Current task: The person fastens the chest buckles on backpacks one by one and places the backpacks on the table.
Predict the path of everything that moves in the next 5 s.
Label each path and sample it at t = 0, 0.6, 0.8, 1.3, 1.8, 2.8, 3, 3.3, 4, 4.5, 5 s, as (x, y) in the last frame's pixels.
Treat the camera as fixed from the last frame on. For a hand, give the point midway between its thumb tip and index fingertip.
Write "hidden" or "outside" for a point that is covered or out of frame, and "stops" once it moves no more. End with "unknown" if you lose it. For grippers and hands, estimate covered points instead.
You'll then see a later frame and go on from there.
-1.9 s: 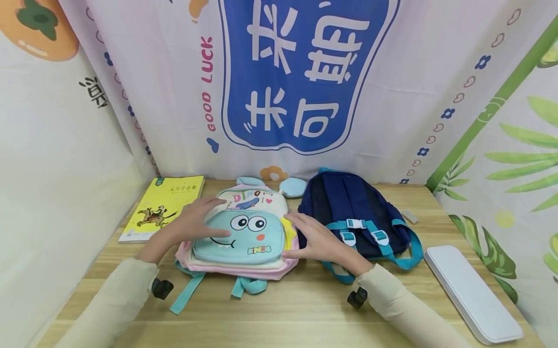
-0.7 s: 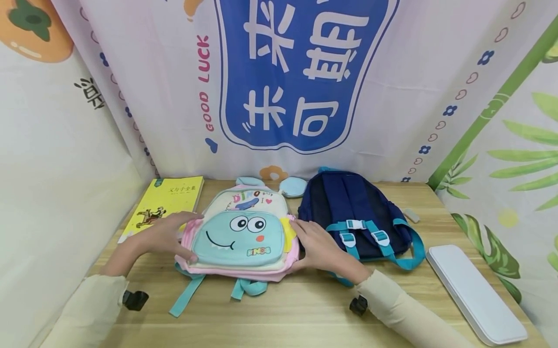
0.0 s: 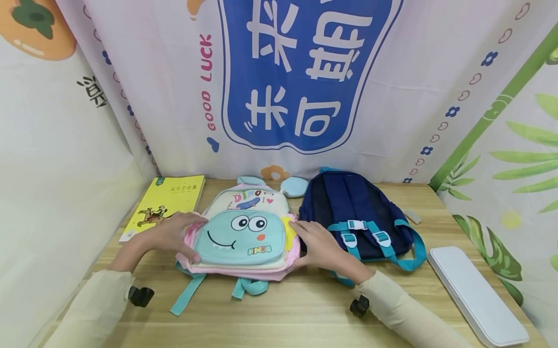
pink and teal cartoon backpack: (242, 233) (242, 231) (243, 230) (245, 229) (247, 226) (259, 216) (261, 214) (264, 212) (264, 206) (256, 205) (250, 205)
left hand: (198, 239) (200, 240) (200, 240) (201, 240) (204, 240) (221, 238) (224, 238) (230, 237) (242, 237) (239, 241) (221, 193)
right hand: (281, 245) (281, 237) (283, 233) (282, 228) (280, 220) (278, 189) (272, 183) (266, 178) (245, 166) (232, 165) (224, 168)

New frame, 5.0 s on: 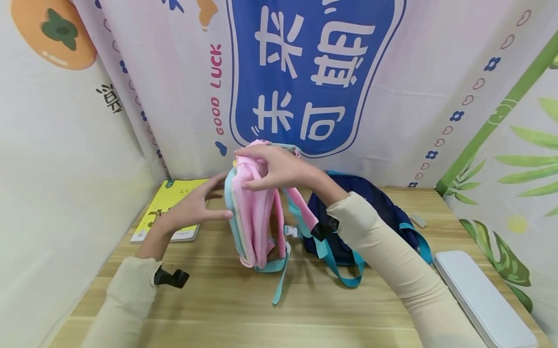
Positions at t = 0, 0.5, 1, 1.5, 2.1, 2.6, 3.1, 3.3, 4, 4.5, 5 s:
pink and teal cartoon backpack: (256, 205) (251, 205) (248, 206) (238, 205) (231, 205) (227, 206) (230, 210) (233, 213) (239, 221) (245, 225) (247, 227)
left hand: (228, 193) (228, 170) (223, 178) (207, 180) (197, 181) (191, 183) (192, 188) (191, 192) (187, 206) (190, 220) (192, 231)
right hand: (232, 170) (225, 173) (224, 182) (245, 192) (264, 216) (256, 232) (253, 237) (254, 240) (261, 244) (268, 246) (270, 246)

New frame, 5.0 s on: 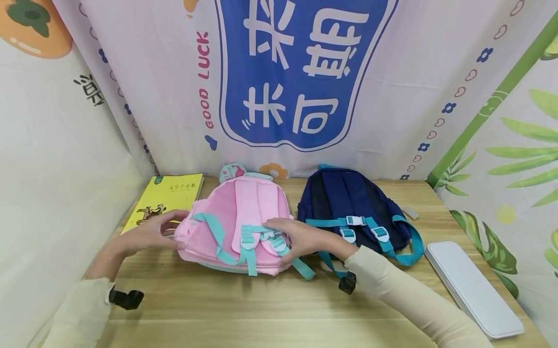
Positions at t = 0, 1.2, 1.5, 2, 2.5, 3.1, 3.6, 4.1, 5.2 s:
left hand: (182, 229) (189, 240) (189, 234) (220, 219) (252, 226) (258, 234) (256, 235) (255, 236) (244, 228)

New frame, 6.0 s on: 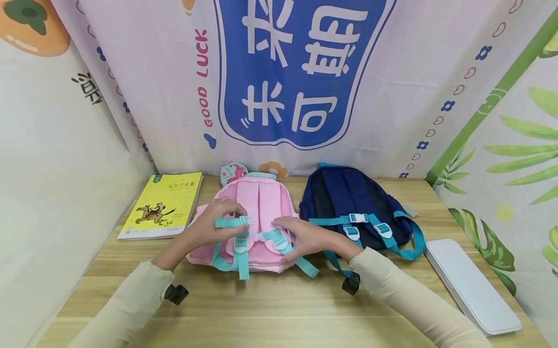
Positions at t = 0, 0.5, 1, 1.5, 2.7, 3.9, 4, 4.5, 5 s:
right hand: (268, 241) (267, 241) (260, 240) (253, 238) (252, 235) (258, 223) stops

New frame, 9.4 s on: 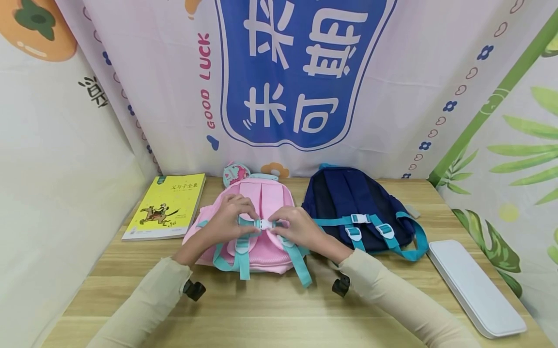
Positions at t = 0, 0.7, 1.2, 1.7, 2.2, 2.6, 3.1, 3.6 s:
right hand: (262, 226) (261, 225) (261, 226) (257, 229) (256, 233) stops

